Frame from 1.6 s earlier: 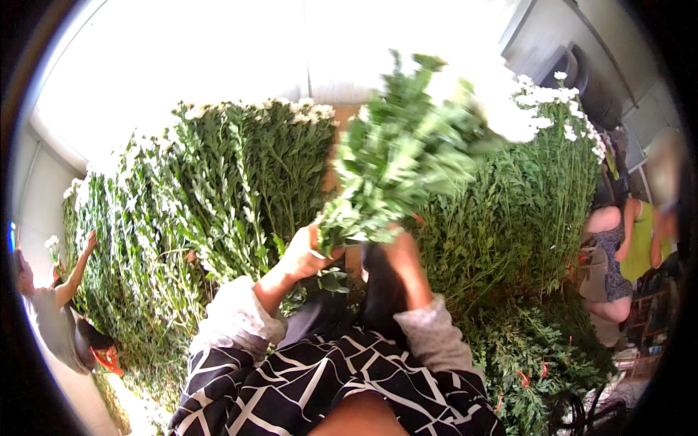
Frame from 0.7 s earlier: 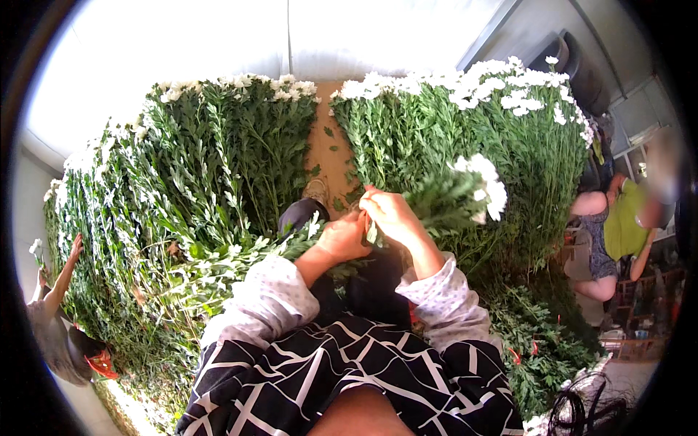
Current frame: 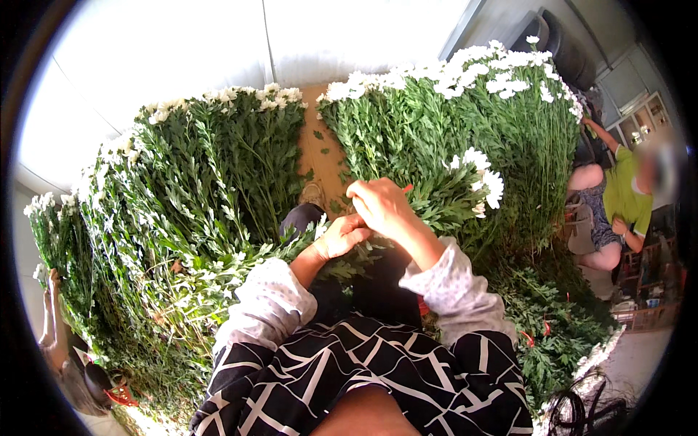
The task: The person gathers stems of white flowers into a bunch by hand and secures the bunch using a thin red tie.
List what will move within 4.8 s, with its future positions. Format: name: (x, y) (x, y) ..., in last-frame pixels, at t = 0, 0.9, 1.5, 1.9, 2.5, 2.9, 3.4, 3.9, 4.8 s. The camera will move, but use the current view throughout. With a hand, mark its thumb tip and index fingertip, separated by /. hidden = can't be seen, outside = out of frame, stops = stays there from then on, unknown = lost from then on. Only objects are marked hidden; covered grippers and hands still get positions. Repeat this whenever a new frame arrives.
bunch of white chrysanthemums: (420, 209) (395, 204) (405, 204) (399, 206) stops
thin red tie: (401, 192) (345, 206) (349, 214) (357, 229) (353, 235) (365, 204) (386, 230) (372, 211) (368, 243)
left hand: (365, 228)/(370, 226) (350, 206)/(358, 216) (350, 206)/(358, 219) (340, 196)/(334, 205) (350, 197)/(347, 203) (369, 222)/(361, 221) (364, 233)/(364, 228) (363, 224)/(364, 229) (359, 228)/(363, 219)
right hand: (351, 204)/(353, 197) (363, 222)/(368, 219) (367, 226)/(372, 223) (390, 266)/(397, 267) (377, 247)/(376, 262) (356, 228)/(364, 232) (378, 224)/(378, 237) (379, 241)/(374, 242) (367, 229)/(372, 224)

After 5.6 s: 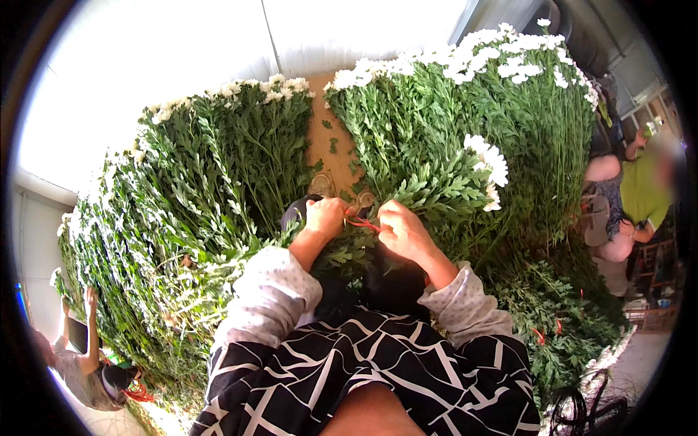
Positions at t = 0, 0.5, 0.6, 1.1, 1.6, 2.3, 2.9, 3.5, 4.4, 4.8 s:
bunch of white chrysanthemums: (412, 196) (416, 198) (394, 212) (222, 162) (139, 398) outside hidden hidden hidden hidden
thin red tie: (362, 223) (371, 220) (383, 225) (263, 119) (136, 392) outside hidden hidden hidden hidden
left hand: (347, 213)/(348, 215) (377, 233)/(359, 202) (363, 236)/(360, 222) (242, 172)/(222, 163) (125, 371)/(129, 376) outside (357, 131)/(358, 126) (356, 137)/(360, 140) stops
right hand: (386, 229)/(388, 226) (412, 240)/(417, 234) (416, 236)/(422, 231) (355, 166)/(353, 153) (279, 219)/(277, 213) (299, 239)/(294, 236) (425, 204)/(423, 201) (381, 169)/(386, 164) (397, 172)/(407, 163) (386, 172)/(398, 167)

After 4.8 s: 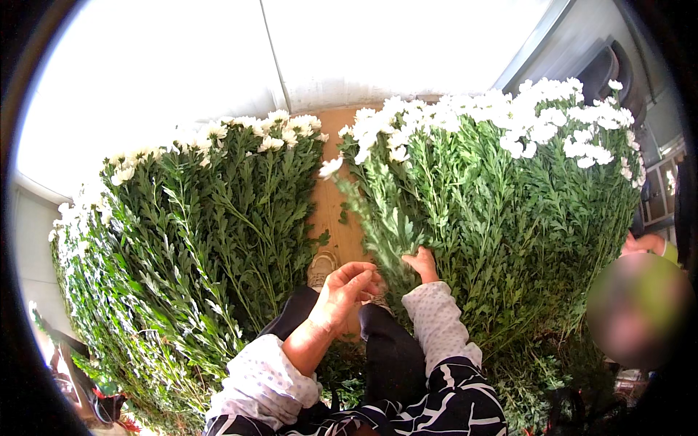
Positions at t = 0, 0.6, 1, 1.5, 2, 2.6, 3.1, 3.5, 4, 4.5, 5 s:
bunch of white chrysanthemums: (393, 223) (430, 168) (430, 216) (448, 226) (447, 240) (465, 240) (456, 229) (459, 237) (373, 235) (297, 237) (283, 235)
single white flower stem: (358, 205) (346, 227) stops
left hand: (367, 272)/(374, 269) (373, 266)/(379, 262) (379, 265)/(386, 263) (396, 261)/(392, 251) (452, 272)/(451, 259) (468, 271)/(468, 258) (443, 270)/(450, 267) (468, 286)/(468, 274) (402, 260)/(409, 251) (327, 252)/(337, 253) (320, 259)/(330, 259)
right hand: (403, 257)/(418, 248) (439, 210)/(439, 222) (447, 257)/(460, 256) (457, 283)/(450, 295) (451, 333)/(450, 320) (466, 329)/(463, 323) (461, 311)/(459, 308) (450, 321)/(448, 314) (489, 288)/(488, 281) (422, 265)/(429, 263) (394, 225)/(405, 224)

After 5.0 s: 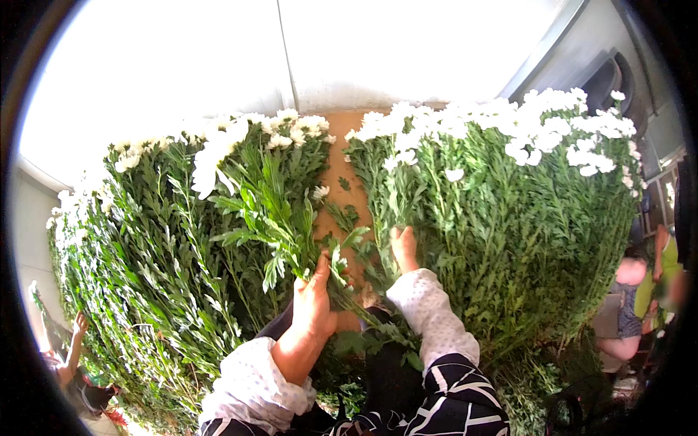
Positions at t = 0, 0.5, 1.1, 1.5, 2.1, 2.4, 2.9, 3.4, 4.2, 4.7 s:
bunch of white chrysanthemums: (286, 231) (279, 230) (310, 207) (311, 207) (316, 203) (323, 200) (296, 218) (254, 266) (292, 251) (301, 250)
single white flower stem: (349, 223) (349, 223) hidden hidden hidden hidden hidden (351, 255) (486, 205) (480, 227)
leafy white flower stems: (404, 207) (397, 208) (379, 196) (374, 199) (388, 202) hidden hidden hidden hidden hidden
left hand: (324, 257)/(333, 258) (314, 253)/(322, 250) (344, 239)/(350, 243) (348, 244)/(350, 242) (347, 238)/(354, 237) (349, 240)/(355, 239) (331, 246)/(339, 240) (264, 283)/(281, 271) (300, 264)/(308, 255) (319, 265)/(323, 258)
right hand: (394, 229)/(405, 228) (395, 243)/(405, 233) (417, 289)/(431, 261) (393, 311)/(410, 280) (403, 301)/(421, 285) (392, 311)/(411, 283) (363, 329)/(375, 298) (368, 284)/(378, 275) (483, 240)/(487, 240) (474, 267)/(479, 269)

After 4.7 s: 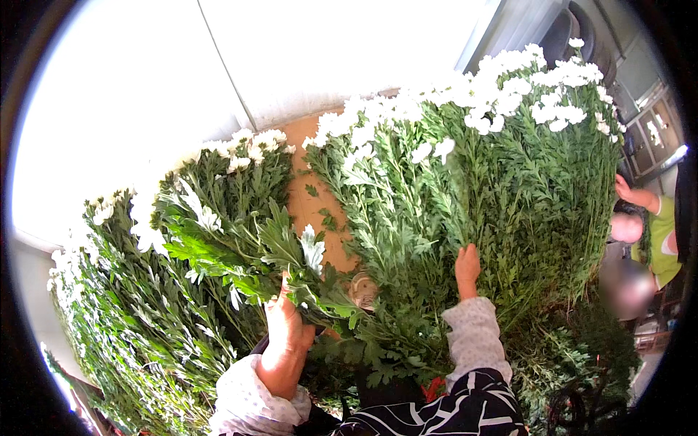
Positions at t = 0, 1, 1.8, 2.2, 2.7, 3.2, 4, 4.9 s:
bunch of white chrysanthemums: (267, 264) (267, 253) (272, 225) (245, 221) (203, 312) (252, 344) (187, 340) (312, 294)
pair of white flower stems: hidden (455, 154) (446, 143) (500, 187) (310, 306) hidden hidden hidden
left hand: (286, 276)/(290, 268) (299, 264)/(299, 253) (319, 244)/(322, 255) (320, 256)/(324, 253) (296, 353)/(298, 345) outside/(339, 413) (207, 351)/(216, 318) (313, 277)/(305, 258)
right hand: (462, 249)/(468, 250) (456, 195)/(467, 189) (448, 183)/(462, 179) (484, 304)/(489, 285) (383, 369)/(379, 371) (384, 384)/(382, 368) (346, 408)/(334, 388) (572, 259)/(576, 247)

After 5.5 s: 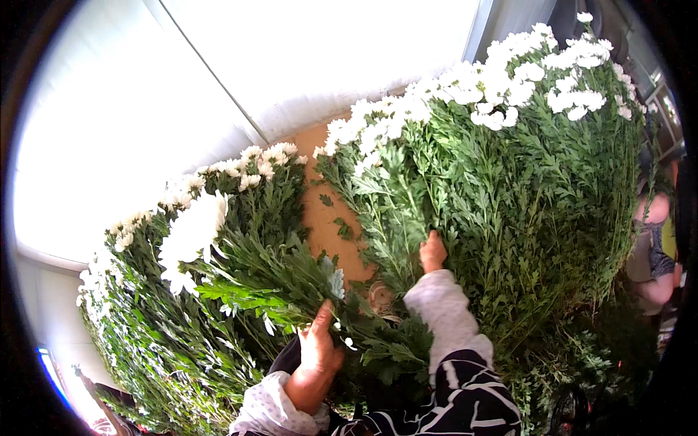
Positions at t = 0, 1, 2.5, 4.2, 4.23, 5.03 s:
bunch of white chrysanthemums: (292, 289) (304, 292) (293, 306) (246, 315) (245, 314) (210, 307)
left hand: (325, 301)/(329, 293) (331, 308)/(339, 300) (330, 321)/(332, 310) (277, 327)/(283, 319) (280, 327)/(282, 316) (293, 367)/(295, 334)
right hand: (423, 242)/(432, 232) (423, 260)/(434, 242) (420, 230)/(425, 228) (359, 219)/(363, 215) (359, 218)/(363, 213) unknown

